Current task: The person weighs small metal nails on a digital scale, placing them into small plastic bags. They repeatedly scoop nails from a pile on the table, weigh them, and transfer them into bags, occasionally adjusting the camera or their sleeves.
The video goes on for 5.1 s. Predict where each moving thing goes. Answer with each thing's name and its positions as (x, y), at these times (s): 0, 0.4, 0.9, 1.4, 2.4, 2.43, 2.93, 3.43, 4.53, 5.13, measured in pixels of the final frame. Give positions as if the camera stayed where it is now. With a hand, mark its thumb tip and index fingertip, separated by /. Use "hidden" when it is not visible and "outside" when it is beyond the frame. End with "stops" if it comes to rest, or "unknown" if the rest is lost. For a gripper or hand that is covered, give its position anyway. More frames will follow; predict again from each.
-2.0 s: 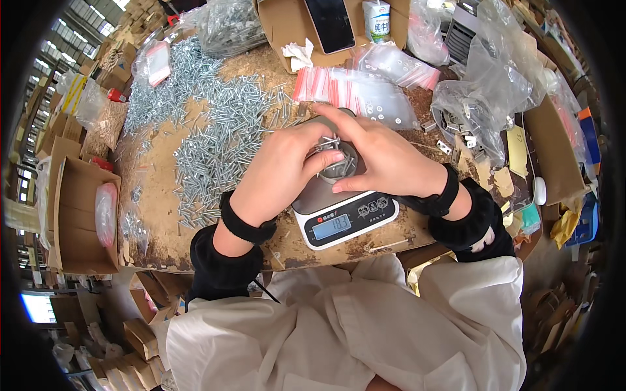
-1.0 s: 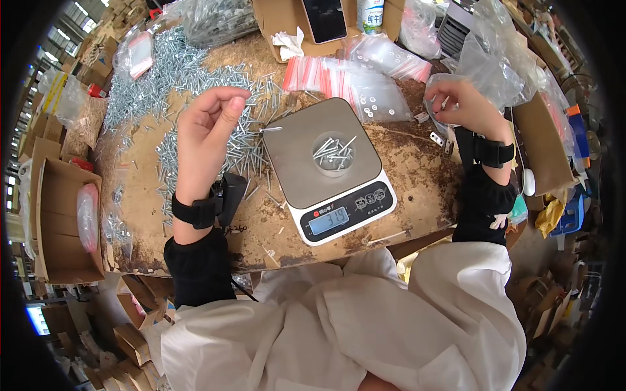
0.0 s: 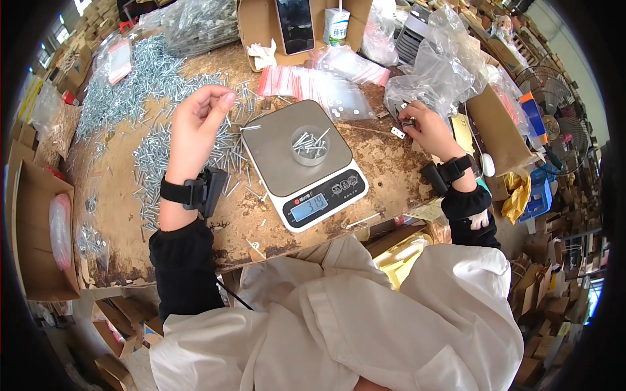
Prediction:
handful of small metal brackets: (408, 122) (409, 117) (337, 98) (347, 111) (357, 106) (356, 106) (352, 107) (336, 130) (308, 139) (304, 147)
left hand: (229, 98)/(231, 96) (228, 95)/(229, 94) (225, 97)/(225, 98) (286, 131)/(290, 125) (217, 115)/(228, 110) (218, 115)/(227, 112) (237, 127)/(229, 128) (184, 101)/(169, 91) (201, 105)/(195, 95) (210, 110)/(206, 101)
right hand: (408, 129)/(404, 119) (409, 123)/(409, 112) (341, 112)/(336, 96) (336, 126)/(331, 109) (341, 118)/(341, 101) (341, 118)/(341, 102) (340, 120)/(339, 103) (326, 143)/(319, 127) (319, 139)/(321, 129) (312, 146)/(316, 139)

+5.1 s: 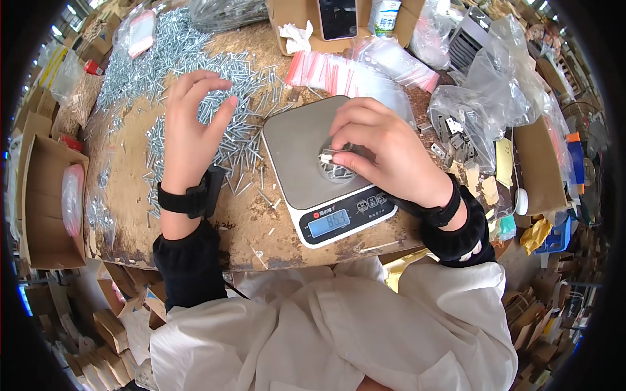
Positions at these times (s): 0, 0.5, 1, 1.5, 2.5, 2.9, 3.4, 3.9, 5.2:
small clear zip bag: hidden (390, 103) (377, 94) (310, 104) (327, 182) (358, 257) (364, 247) (360, 238) (311, 212)
handful of small metal brackets: (329, 156) (343, 160) (343, 160) (343, 160) (343, 160) (343, 160) (343, 160) (343, 160) hidden
left hand: (227, 98)/(224, 87) (220, 95)/(222, 87) (225, 98)/(222, 92) (312, 135)/(292, 87) (319, 215)/(289, 199) (342, 266)/(352, 241) (347, 255)/(350, 239) (350, 219)/(354, 234) (348, 259)/(363, 179)
right hand: (339, 156)/(345, 149) (438, 94)/(448, 92) (387, 130)/(388, 105) (365, 160)/(344, 98) (365, 197)/(348, 179) (350, 235)/(331, 230) (354, 231)/(332, 218) (360, 216)/(355, 198) (359, 239)/(357, 226)

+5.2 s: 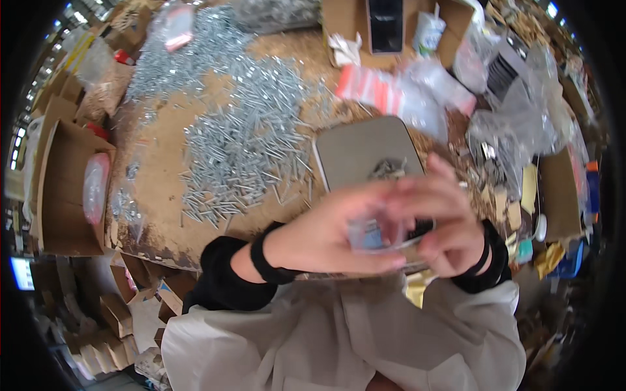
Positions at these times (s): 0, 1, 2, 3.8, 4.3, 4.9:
small clear plastic cup: (389, 172) (422, 197) (446, 186) (394, 171) stops
small clear zip bag: (376, 231) (385, 205) (385, 204) (400, 257) (246, 199) hidden
bunch of silver nails: (389, 170) (417, 191) (383, 206) hidden (256, 222) hidden
left hand: (398, 275)/(418, 202) (398, 226)/(399, 186) (410, 230)/(407, 198) (399, 242)/(393, 247) (196, 183)/(196, 180) (216, 145)/(202, 115)
right hand: (412, 257)/(411, 245) (415, 224)/(411, 132) (461, 200)/(422, 127) (413, 254)/(423, 241) (420, 250)/(437, 238) (390, 203)/(407, 203)

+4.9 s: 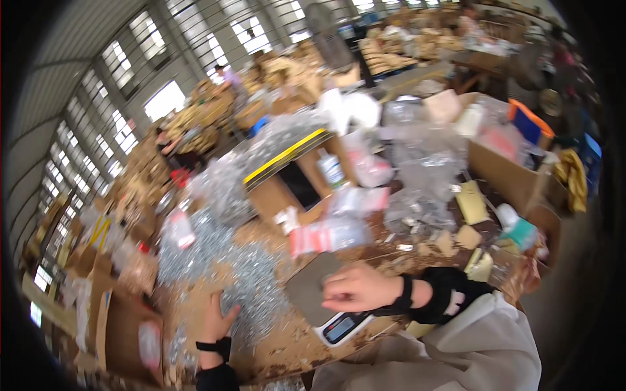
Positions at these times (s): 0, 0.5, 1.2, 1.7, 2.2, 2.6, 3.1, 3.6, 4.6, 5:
bunch of silver nails: hidden hidden hidden (253, 290) (247, 288) (305, 282) (329, 290) (320, 288) stops
pinch of silver nails: hidden hidden hidden hidden hidden hidden hidden hidden (241, 277) (270, 268)
left hand: (235, 309)/(220, 292) (255, 296)/(246, 283) (257, 296)/(257, 287) (256, 295)/(255, 287) (251, 290)/(250, 284) (303, 288)/(307, 280) (326, 296)/(330, 287) (256, 291)/(248, 280) (250, 276)/(241, 275) (272, 272)/(269, 267)
right hand: (327, 305)/(339, 299) (322, 295)/(338, 288) (331, 293)/(343, 288) (332, 294)/(343, 290) (331, 294)/(343, 289) (338, 287)/(325, 266) (344, 299)/(323, 272) (371, 241)/(374, 232) (425, 246)/(417, 232) (427, 241)/(419, 232)

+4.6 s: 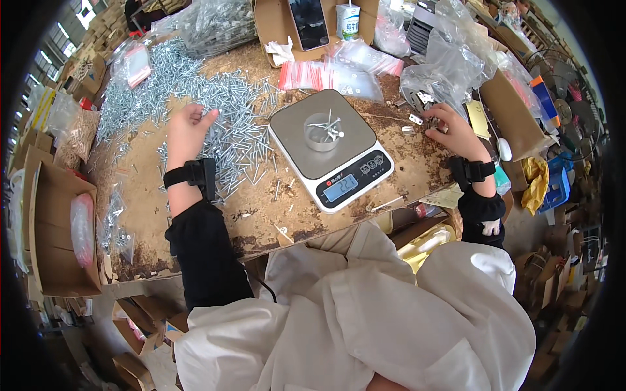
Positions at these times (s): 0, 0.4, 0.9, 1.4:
pinch of silver nails: (202, 114) (256, 94) (322, 129) (322, 129)
handful of small metal brackets: (436, 123) (439, 121) (437, 125) (415, 118)
left hand: (216, 112)/(202, 112) (261, 98)/(255, 92) (280, 95)/(272, 88) (242, 94)/(237, 95)
right hand: (429, 133)/(425, 116) (432, 130)/(427, 117) (433, 133)/(430, 118) (414, 127)/(417, 108)

